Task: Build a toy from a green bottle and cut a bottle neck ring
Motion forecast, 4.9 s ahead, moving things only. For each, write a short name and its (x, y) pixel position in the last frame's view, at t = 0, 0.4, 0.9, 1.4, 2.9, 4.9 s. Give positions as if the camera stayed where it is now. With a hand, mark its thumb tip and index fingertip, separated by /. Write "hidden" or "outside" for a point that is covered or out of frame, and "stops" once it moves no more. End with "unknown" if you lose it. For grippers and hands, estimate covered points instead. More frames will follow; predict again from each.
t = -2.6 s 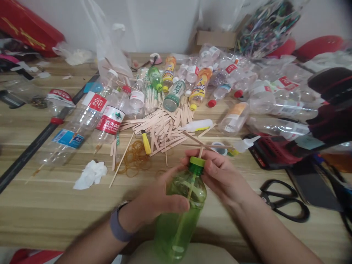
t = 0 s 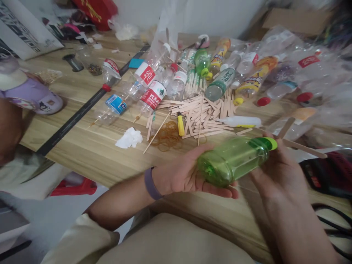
green plastic bottle with skewer and stick propeller: (234, 160) (237, 161) (239, 162) (261, 168) (253, 161) (242, 150)
left hand: (212, 145)/(241, 169) (208, 147)/(244, 171) (217, 150)/(237, 170) (217, 152)/(238, 177) (209, 145)/(235, 172) (234, 169)/(234, 130)
right hand: (270, 138)/(267, 136) (275, 138)/(272, 134) (276, 135)/(276, 133) outside (345, 133)/(351, 131) unknown

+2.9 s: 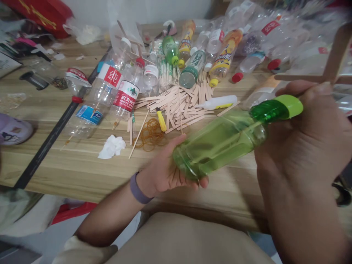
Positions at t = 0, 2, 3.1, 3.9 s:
green plastic bottle with skewer and stick propeller: (225, 142) (207, 135) (218, 131) (218, 131)
left hand: (186, 136)/(212, 156) (200, 157)/(200, 115) (201, 156)/(200, 123) (203, 157)/(201, 123)

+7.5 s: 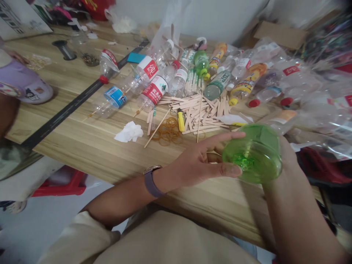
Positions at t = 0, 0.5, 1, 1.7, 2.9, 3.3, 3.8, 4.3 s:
green plastic bottle with skewer and stick propeller: (253, 153) (252, 152) (252, 151) (249, 152) (256, 145) (264, 144) (271, 143) (276, 148)
left hand: (256, 174)/(250, 135) (253, 175)/(250, 135) (250, 175)/(249, 135) (248, 173)/(247, 136) (238, 167)/(245, 136) (244, 175)/(241, 135) (253, 163)/(226, 170) (263, 170)/(241, 178)

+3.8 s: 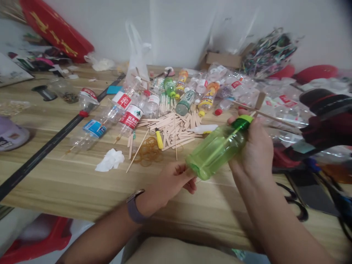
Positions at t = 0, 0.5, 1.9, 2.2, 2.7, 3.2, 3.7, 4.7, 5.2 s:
green plastic bottle with skewer and stick propeller: (217, 149) (218, 153) (212, 162) (207, 162) (206, 163) (205, 162) (204, 164) (214, 176) (220, 196)
left hand: (205, 169)/(195, 179) (210, 174)/(205, 184) (197, 180)/(194, 188) (194, 180)/(190, 184) (194, 180)/(191, 183) (192, 181)/(189, 182) (190, 182)/(190, 186) (198, 193)/(199, 207) (216, 211)/(225, 202)
right hand: (261, 109)/(239, 115) (254, 114)/(238, 118) (252, 129)/(233, 125) (252, 130)/(232, 128) (244, 132)/(227, 131) (249, 133)/(226, 132) (239, 135)/(225, 133) (250, 138)/(229, 137) (245, 148)/(223, 149)

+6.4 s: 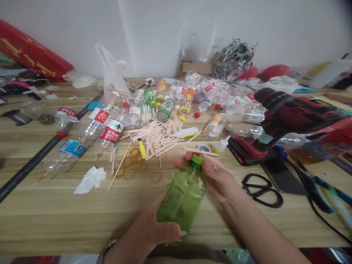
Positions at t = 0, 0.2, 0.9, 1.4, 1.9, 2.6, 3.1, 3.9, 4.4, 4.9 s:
green plastic bottle with skewer and stick propeller: (182, 199) (176, 189) (183, 208) (184, 205) (179, 181) (171, 164) (156, 154) (162, 155) (170, 158) (168, 159)
green bottle neck ring: hidden hidden hidden hidden hidden hidden (188, 181) (230, 180) (255, 179) (255, 179)
thin metal wire: hidden hidden hidden hidden hidden hidden (207, 155) (241, 171) (265, 181) (265, 181)
left hand: (185, 225)/(189, 199) (183, 212)/(173, 183) (183, 227)/(183, 210) (189, 230)/(188, 198) (166, 199)/(174, 187) (167, 189)/(159, 206) (156, 175)/(154, 187) (168, 172)/(166, 184) (178, 184)/(175, 186) (150, 186)/(154, 190)
right hand: (203, 161)/(185, 157) (194, 157)/(184, 155) (194, 160)/(182, 163) (194, 162)/(194, 173) (180, 170)/(176, 157) (181, 162)/(171, 162) (215, 154)/(221, 169) (223, 155)/(220, 151) unknown

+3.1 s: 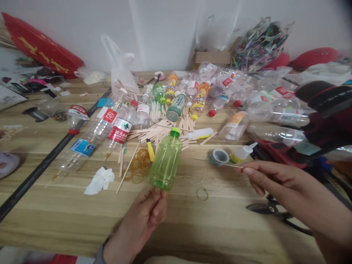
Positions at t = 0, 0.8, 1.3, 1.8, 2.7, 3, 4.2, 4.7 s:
green plastic bottle with skewer and stick propeller: (166, 161) (172, 161) (181, 164) (179, 165) (179, 165) (179, 165) (181, 167) (180, 170)
green bottle neck ring: (202, 194) (255, 196) (289, 198) stops
thin metal wire: (225, 164) (270, 187) (303, 203) stops
tan rubber band: hidden hidden hidden hidden (186, 230) (182, 219) (173, 200) (182, 209)
left hand: (166, 189)/(163, 199) (179, 183)/(176, 194) (191, 197)/(187, 197) (158, 193)/(163, 197) (175, 221)/(181, 230) (176, 216)/(181, 221) (164, 202)/(172, 202) (182, 201)/(172, 221)
right hand: (242, 171)/(246, 186) (247, 166)/(241, 159) unknown

